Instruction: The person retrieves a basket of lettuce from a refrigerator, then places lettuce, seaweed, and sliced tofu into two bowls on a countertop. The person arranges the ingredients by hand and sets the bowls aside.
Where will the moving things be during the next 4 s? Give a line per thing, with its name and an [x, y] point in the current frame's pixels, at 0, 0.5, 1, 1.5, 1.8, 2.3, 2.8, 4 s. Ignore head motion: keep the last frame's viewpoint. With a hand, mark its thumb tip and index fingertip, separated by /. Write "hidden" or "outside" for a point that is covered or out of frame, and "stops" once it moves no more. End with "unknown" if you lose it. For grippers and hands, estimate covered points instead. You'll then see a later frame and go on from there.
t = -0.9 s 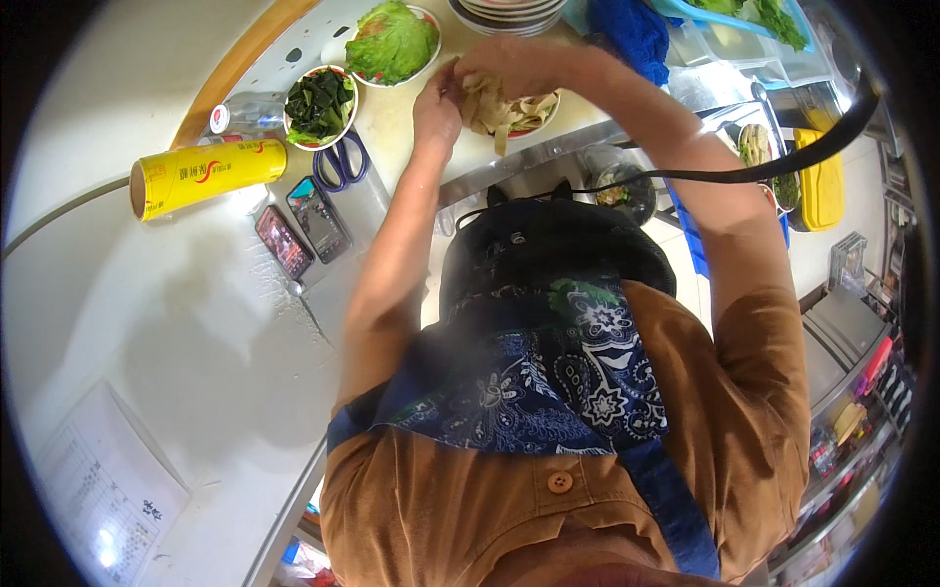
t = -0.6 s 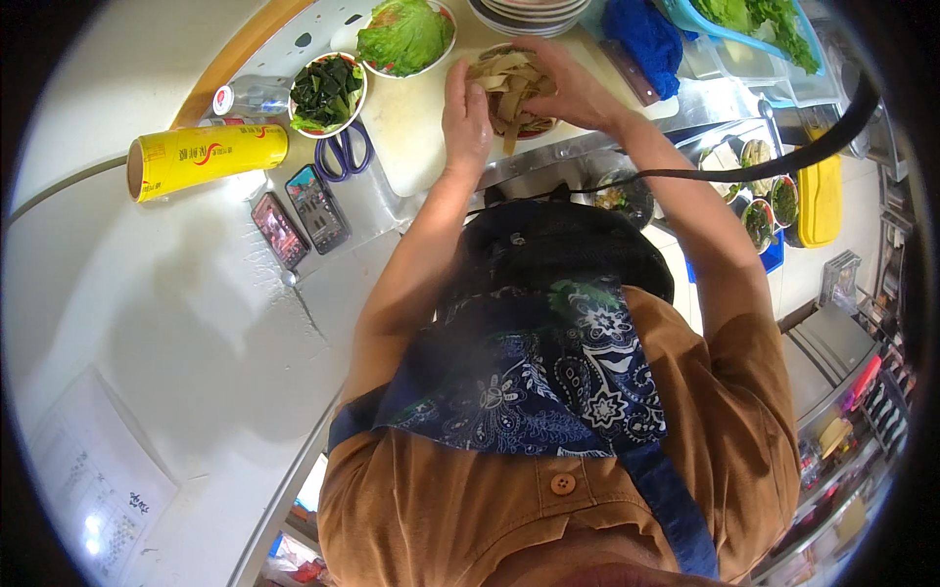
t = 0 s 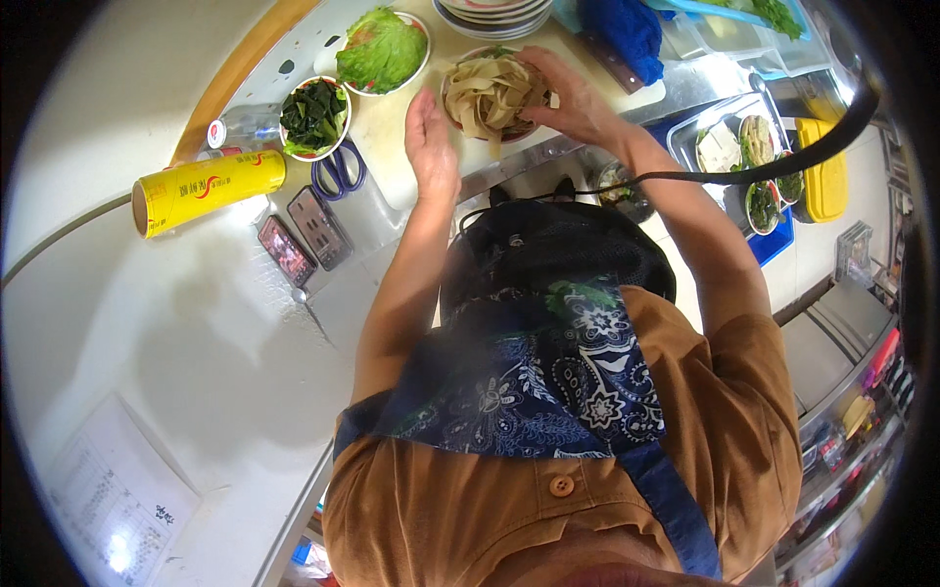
bowl of beige tofu skin strips: [493, 95] [496, 93] [459, 96] [481, 97] [488, 88] [501, 85] stops
bowl of white tofu slices: [718, 150] [718, 150] [718, 150] [720, 146] [724, 156] [770, 171] [744, 42] outside
left hand: [433, 113]/[429, 100] [483, 151]/[484, 162] [497, 149]/[491, 141] [470, 144]/[467, 140] [482, 126]/[483, 121] [397, 75]/[376, 55] [371, 62]/[366, 54] [394, 48]/[362, 35]
right hand: [534, 104]/[523, 55] [613, 108]/[612, 91] [696, 186]/[688, 188] [699, 171]/[700, 166] [702, 188]/[710, 178] [750, 198]/[748, 178] [757, 73]/[736, 37] [590, 4]/[584, 3]

